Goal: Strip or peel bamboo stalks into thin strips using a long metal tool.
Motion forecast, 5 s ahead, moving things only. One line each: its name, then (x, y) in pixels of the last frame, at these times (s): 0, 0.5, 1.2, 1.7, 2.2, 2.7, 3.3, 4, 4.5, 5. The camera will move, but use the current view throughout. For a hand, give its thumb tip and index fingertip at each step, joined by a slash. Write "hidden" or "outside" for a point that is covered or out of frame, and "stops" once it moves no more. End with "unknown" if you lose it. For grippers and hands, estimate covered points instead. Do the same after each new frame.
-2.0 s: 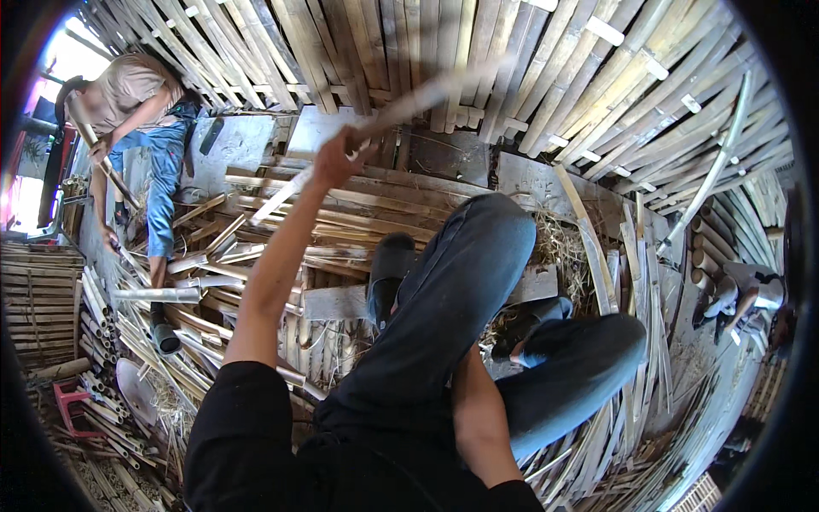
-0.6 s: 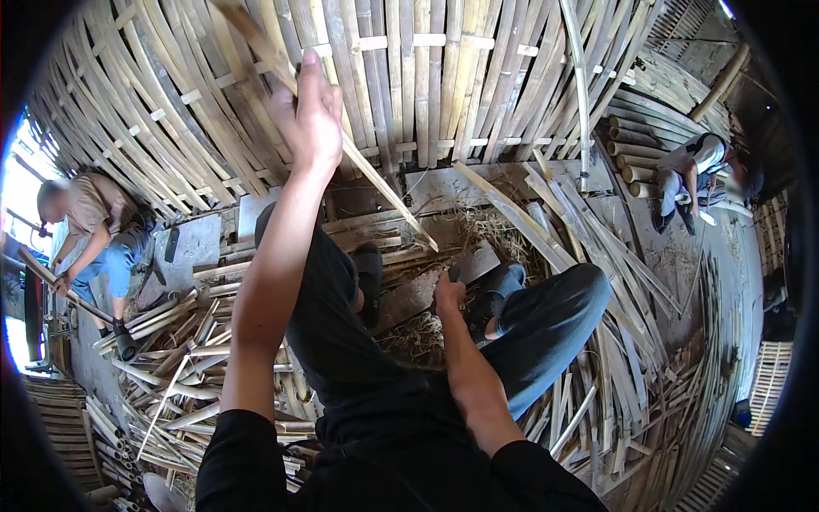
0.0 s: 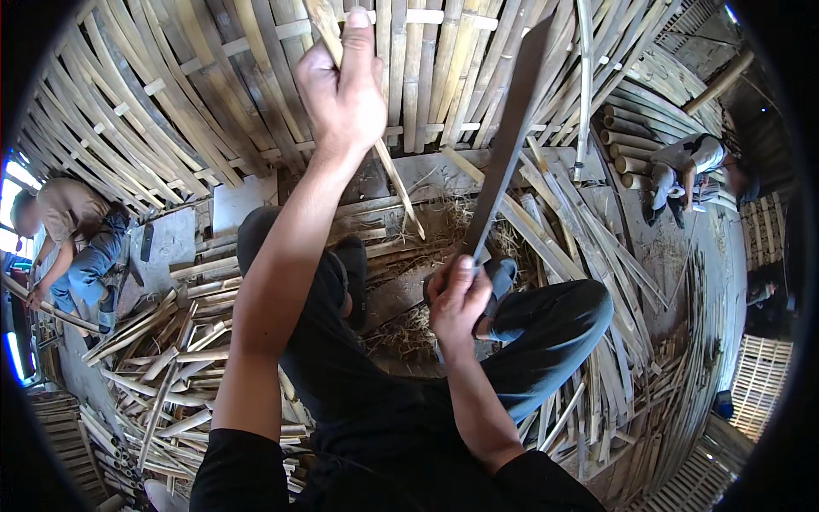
long flat bamboo strip: (369, 118) (380, 125) (385, 120) (376, 125) (375, 130) (371, 126) (357, 111) (373, 103) (362, 106) (340, 109)
machete with black handle: (503, 166) (502, 174) (449, 227) (452, 226) (444, 236) (431, 227) (545, 145) (406, 202) (441, 223) (618, 139)
left hand: (358, 17)/(355, 74) (374, 30)/(367, 85) (368, 27)/(362, 78) (352, 44)/(351, 91) (351, 52)/(345, 100) (350, 51)/(348, 88) (345, 15)/(341, 50) (376, 14)/(373, 32) (347, 17)/(344, 32) (314, 23)/(317, 45)
right hand: (459, 255)/(441, 276) (465, 258)/(454, 273) (450, 264)/(437, 283) (444, 269)/(438, 285) (443, 264)/(440, 267) (443, 267)/(442, 270) (532, 206)/(493, 235) (423, 246)/(418, 262) (453, 245)/(438, 251) (587, 197)/(530, 202)

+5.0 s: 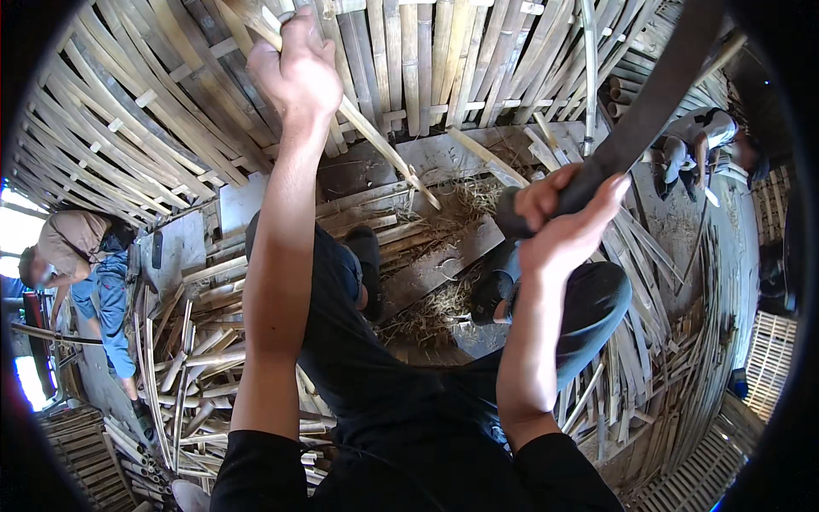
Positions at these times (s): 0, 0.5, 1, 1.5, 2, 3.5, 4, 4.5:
long flat bamboo strip: (339, 102) (355, 102) (306, 113) (329, 87) (395, 48) (417, 67) (386, 83) (401, 95)
machete with black handle: (640, 122) (495, 167) (463, 250) (504, 129) (457, 105) (472, 115) (533, 132) (559, 114)
left hand: (301, 14)/(307, 37) (324, 17)/(325, 29) (276, 45)/(277, 70) (301, 35)/(314, 43) (418, 44)/(412, 35) (431, 72)/(421, 84) (394, 67)/(404, 64) (312, 85)/(338, 75)
right hand: (609, 185)/(550, 190) (507, 204)/(482, 236) (454, 264)/(449, 282) (518, 189)/(525, 189) (455, 168)/(474, 181) (469, 151)/(471, 165) (510, 129)/(504, 137) (537, 122)/(529, 123)

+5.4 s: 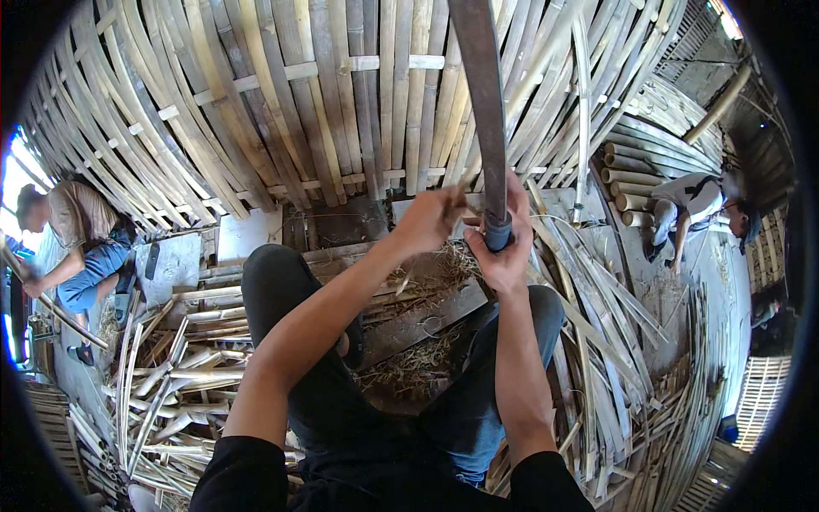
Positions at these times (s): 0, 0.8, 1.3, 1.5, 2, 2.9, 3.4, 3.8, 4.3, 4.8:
long flat bamboo strip: (471, 202) (329, 156) (316, 159) (327, 159) (331, 161) (306, 169) (302, 166) (312, 173) (321, 179) (319, 179)
machete with black handle: (489, 128) (480, 176) (382, 228) (398, 246) (404, 255) (364, 233) (361, 222) (376, 243) (413, 263) (413, 257)
left hand: (458, 216)/(464, 206) (321, 114)/(338, 139) (312, 115)/(311, 150) (328, 116)/(329, 155) (340, 122)/(337, 154) (279, 116)/(283, 149) (281, 115)/(282, 143) (299, 123)/(298, 146) (312, 124)/(307, 152) (305, 129)/(306, 137)
right hand: (475, 231)/(483, 217) (466, 238)/(470, 249) (393, 271)/(398, 301) (407, 274)/(408, 308) (411, 272)/(408, 304) (375, 267)/(376, 276) (376, 260)/(373, 278) (387, 265)/(387, 300) (414, 280)/(425, 300) (416, 274)/(428, 275)

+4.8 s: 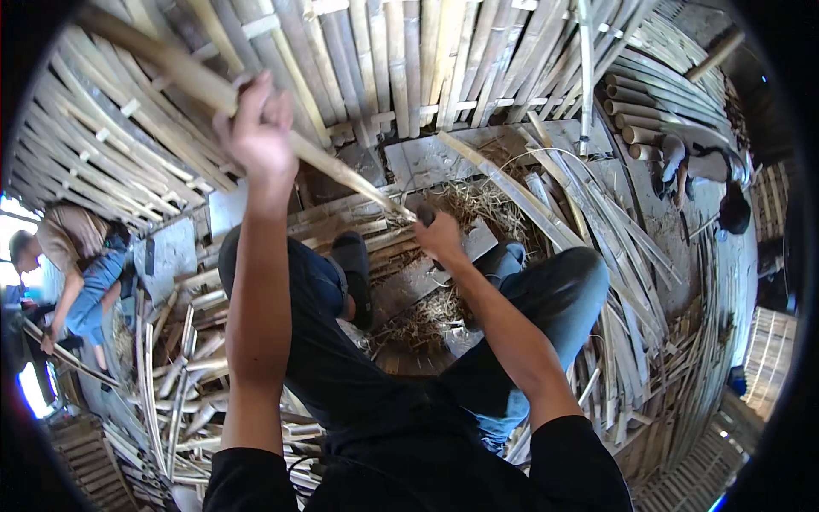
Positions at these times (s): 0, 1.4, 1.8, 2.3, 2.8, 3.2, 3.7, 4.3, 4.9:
long flat bamboo strip: (284, 137) (383, 155) (341, 147) (338, 145) (334, 148) (338, 141) (351, 142) (338, 143) (348, 143)
machete with black handle: (412, 205) (475, 217) (473, 184) (420, 248) (531, 129) (432, 218) (439, 253) (427, 255) (434, 259)
left hand: (258, 83)/(261, 92) (333, 48)/(333, 78) (320, 45)/(333, 67) (314, 45)/(317, 74) (300, 32)/(312, 58) (304, 45)/(319, 64) (319, 40)/(331, 60) (299, 49)/(317, 60) (306, 38)/(318, 50)
right hand: (417, 223)/(431, 223) (434, 234)/(439, 238) (449, 225)/(450, 236) (417, 288)/(425, 290) (442, 187)/(440, 202) (418, 261)/(420, 271) (424, 283)/(429, 288) (421, 288)/(429, 292) (433, 297)/(440, 301)

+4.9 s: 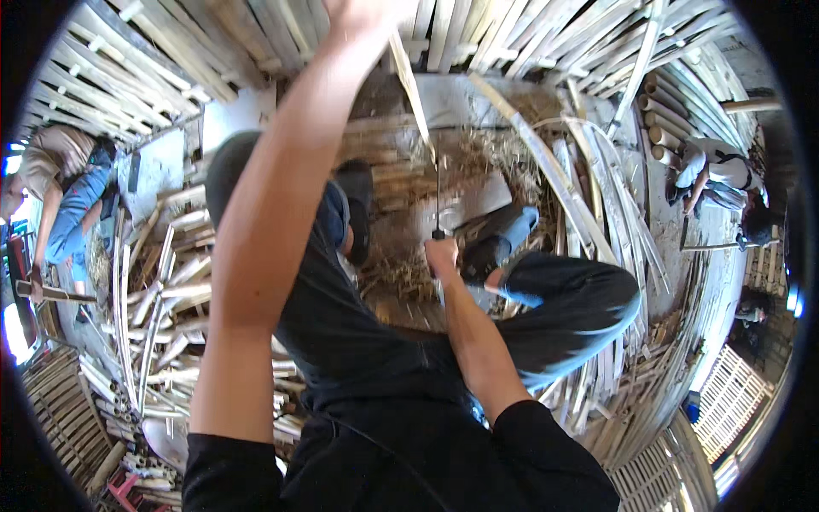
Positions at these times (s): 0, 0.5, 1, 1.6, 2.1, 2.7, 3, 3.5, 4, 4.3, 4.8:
long flat bamboo strip: (397, 49) (396, 47) (384, 43) (377, 30) (373, 31) (292, 34) (412, 74) (434, 53) (365, 45) (324, 7) (306, 5)
machete with black handle: (438, 201) (488, 150) (470, 138) (456, 188) (434, 201) (510, 185) (536, 200) (439, 221) (471, 202) (469, 207) (447, 210)
right hand: (430, 241)/(436, 246) (447, 191)/(447, 201) (438, 197)/(440, 208) (441, 215)/(447, 224) (429, 240)/(430, 249) (481, 227)/(480, 232) (504, 235)/(498, 247) (429, 260)/(433, 270) (448, 240)/(448, 249) (450, 238)/(449, 249) (436, 241)/(440, 251)

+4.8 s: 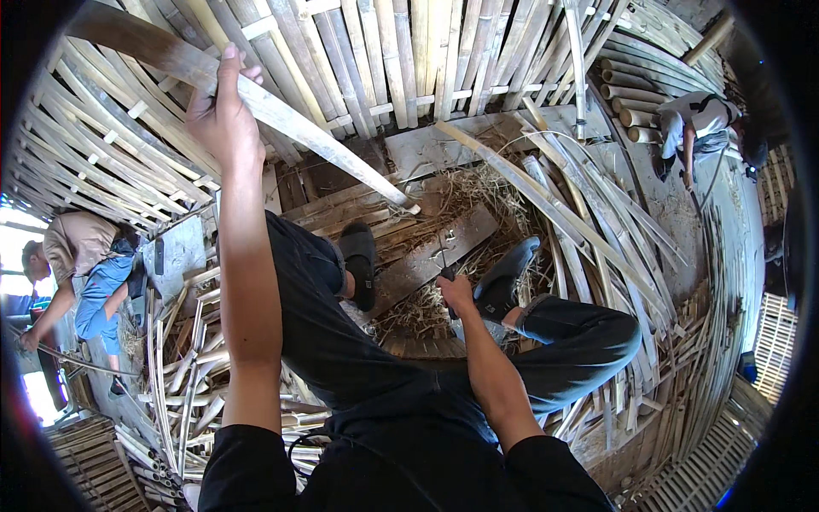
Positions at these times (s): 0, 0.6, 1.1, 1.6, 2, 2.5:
long flat bamboo strip: (269, 110) (268, 105) (271, 112) (260, 115) (400, 40) (543, 176)
machete with black handle: (443, 250) (437, 248) (433, 246) (431, 245) (439, 254) (439, 266)
left hand: (229, 54)/(238, 56) (240, 56)/(236, 48) (249, 58)/(246, 49) (179, 53)/(204, 71) outside/(321, 5) (458, 183)/(460, 185)

